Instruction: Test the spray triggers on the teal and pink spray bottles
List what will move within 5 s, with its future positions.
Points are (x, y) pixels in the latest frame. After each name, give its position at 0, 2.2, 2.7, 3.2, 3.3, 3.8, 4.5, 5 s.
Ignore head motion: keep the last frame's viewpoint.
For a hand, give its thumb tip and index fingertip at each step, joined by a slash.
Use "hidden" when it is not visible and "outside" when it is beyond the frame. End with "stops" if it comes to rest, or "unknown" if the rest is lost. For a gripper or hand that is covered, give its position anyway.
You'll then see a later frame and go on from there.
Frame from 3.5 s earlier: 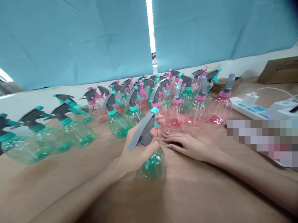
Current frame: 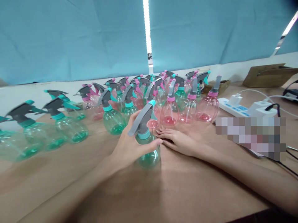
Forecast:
teal spray bottle with grey head: (147, 142) (89, 129) (94, 122) (91, 119) stops
teal spray bottle with grey head: (112, 115) (103, 123) (103, 123) (100, 133) (99, 137) (129, 159) (150, 146) (142, 140)
left hand: (158, 139)/(147, 110) (92, 130)/(82, 117) (96, 122)/(86, 112) (83, 138)/(69, 121) (84, 141)/(72, 125) (147, 143)/(138, 117) (154, 130)/(158, 121) (149, 129)/(152, 127)
right hand: (161, 143)/(154, 138) (102, 121)/(113, 113) (102, 122)/(112, 116) (99, 134)/(114, 125) (99, 139)/(113, 127) (132, 161)/(139, 144) (168, 143)/(165, 139) (163, 139)/(158, 135)

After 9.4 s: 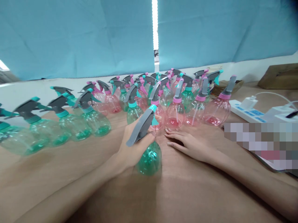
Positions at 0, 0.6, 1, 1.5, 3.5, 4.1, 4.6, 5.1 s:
left hand: (152, 132)/(150, 134) (152, 134)/(147, 135) (153, 133)/(148, 136) (153, 134)/(149, 135) (153, 135)/(151, 135) (154, 135)/(155, 136) (154, 135)/(154, 135) (154, 136)/(158, 128)

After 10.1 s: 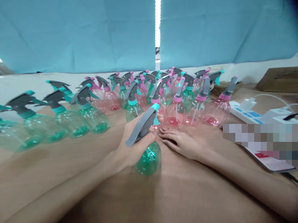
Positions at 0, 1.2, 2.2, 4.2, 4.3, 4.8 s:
left hand: (156, 131)/(159, 128) (154, 132)/(152, 134) (157, 130)/(148, 135) (154, 130)/(152, 131) (155, 129)/(150, 132) (154, 131)/(149, 135)

